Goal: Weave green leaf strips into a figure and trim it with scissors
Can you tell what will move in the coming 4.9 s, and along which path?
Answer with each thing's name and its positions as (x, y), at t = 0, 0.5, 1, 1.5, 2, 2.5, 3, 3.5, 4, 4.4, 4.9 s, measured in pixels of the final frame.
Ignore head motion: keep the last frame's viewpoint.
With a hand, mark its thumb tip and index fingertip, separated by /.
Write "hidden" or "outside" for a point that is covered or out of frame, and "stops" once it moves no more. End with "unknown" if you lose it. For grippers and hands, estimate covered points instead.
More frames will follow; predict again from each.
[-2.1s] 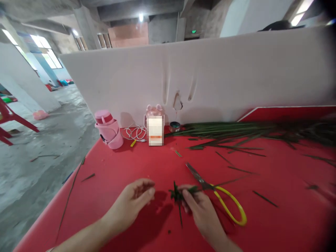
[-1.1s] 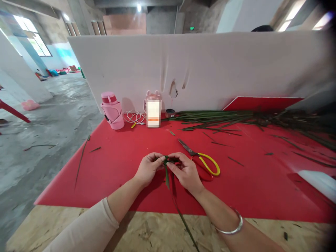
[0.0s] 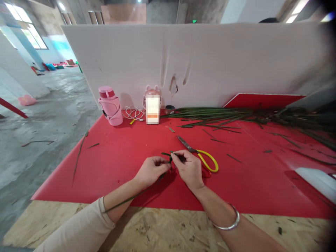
woven green leaf figure: (170, 160) (164, 152) (171, 155) (168, 159) (167, 156) (160, 152) (163, 154) (164, 154) (163, 156) stops
scissors with yellow and red handles: (192, 150) (192, 150) (192, 150) (192, 150) (192, 150) (191, 151) (191, 150) (192, 158) (182, 158) stops
left hand: (172, 165)/(170, 171) (168, 156)/(165, 166) (156, 148)/(160, 150) (164, 153)/(164, 152) (166, 157)/(167, 160) (160, 152)/(159, 159) (163, 158)/(163, 162) (163, 156)/(162, 163) (163, 156)/(163, 164) (165, 158)/(164, 165) (166, 159)/(166, 169)
right hand: (173, 154)/(173, 155) (171, 154)/(167, 157) (172, 158)/(173, 162) (169, 160)/(169, 162) (166, 158)/(167, 161) (194, 161)/(195, 157) (196, 158)/(196, 146) (197, 170)/(189, 153) (180, 170)/(183, 153) (180, 169)/(182, 153) (182, 168)/(182, 152)

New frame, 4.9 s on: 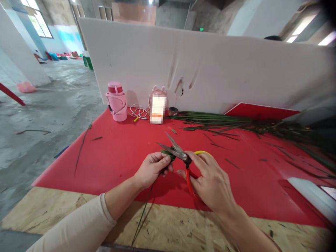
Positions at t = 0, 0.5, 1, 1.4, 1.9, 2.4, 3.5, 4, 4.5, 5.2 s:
woven green leaf figure: (170, 155) (170, 155) (166, 150) (167, 149) (167, 150) (163, 148) (172, 156) (171, 157) (171, 157) (176, 163)
scissors with yellow and red handles: (187, 160) (188, 159) (196, 149) (198, 153) stops
left hand: (171, 157)/(170, 166) (171, 156)/(169, 165) (168, 153)/(164, 160) (168, 153)/(164, 156) (166, 154)/(167, 158) (166, 152)/(164, 154) (173, 159)/(171, 166) (167, 157)/(166, 155) (170, 155)/(164, 153) (168, 160)/(176, 158)
right hand: (186, 167)/(186, 152) (186, 165)/(188, 152) (196, 158)/(199, 149) (179, 158)/(176, 150) (170, 156)/(169, 152) (169, 161)/(169, 158) (174, 156)/(173, 153) (172, 157)/(174, 155) (171, 157)/(174, 156) (177, 158)/(176, 159)

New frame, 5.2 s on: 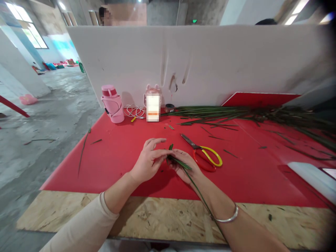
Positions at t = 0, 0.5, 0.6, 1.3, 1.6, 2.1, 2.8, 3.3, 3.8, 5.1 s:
woven green leaf figure: (171, 157) (170, 157) (170, 157) (167, 157) (168, 153) (168, 150) (160, 148) (164, 153) (154, 147) (164, 153)
left hand: (164, 155)/(172, 152) (163, 154)/(168, 152) (163, 154)/(168, 153) (164, 154)/(166, 154) (160, 149)/(161, 138) (159, 145)/(164, 146) (158, 148)/(160, 148) (162, 149)/(166, 151) (157, 146)/(155, 143) (155, 143)/(159, 147)
right hand: (172, 152)/(171, 153) (170, 152)/(171, 154) (169, 152)/(170, 155) (167, 154)/(168, 156) (171, 150)/(172, 153) (171, 149)/(171, 149) (177, 144)/(177, 147) (170, 150)/(169, 151) (174, 163)/(184, 172) (165, 152)/(165, 149)

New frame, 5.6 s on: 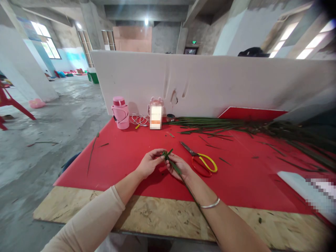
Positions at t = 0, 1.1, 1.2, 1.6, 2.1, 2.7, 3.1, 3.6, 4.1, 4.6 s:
woven green leaf figure: (167, 157) (164, 151) (162, 149) (167, 151) (165, 152) (167, 153) (164, 152) (165, 152) (164, 150) (159, 150)
left hand: (166, 157)/(165, 151) (160, 150)/(157, 150) (159, 149)/(156, 150) (165, 154)/(160, 151) (164, 155)/(164, 152) (167, 158)/(169, 156) (164, 154)/(156, 142) (162, 154)/(154, 141) (165, 154)/(165, 152) (158, 150)/(157, 152)
right hand: (166, 155)/(166, 153) (167, 154)/(168, 157) (164, 155)/(166, 157) (166, 154)/(168, 152) (165, 155)/(165, 152) (166, 155)/(166, 152) (171, 157)/(169, 146) (169, 153)/(170, 152) (166, 153)/(169, 155) (172, 151)/(171, 146)

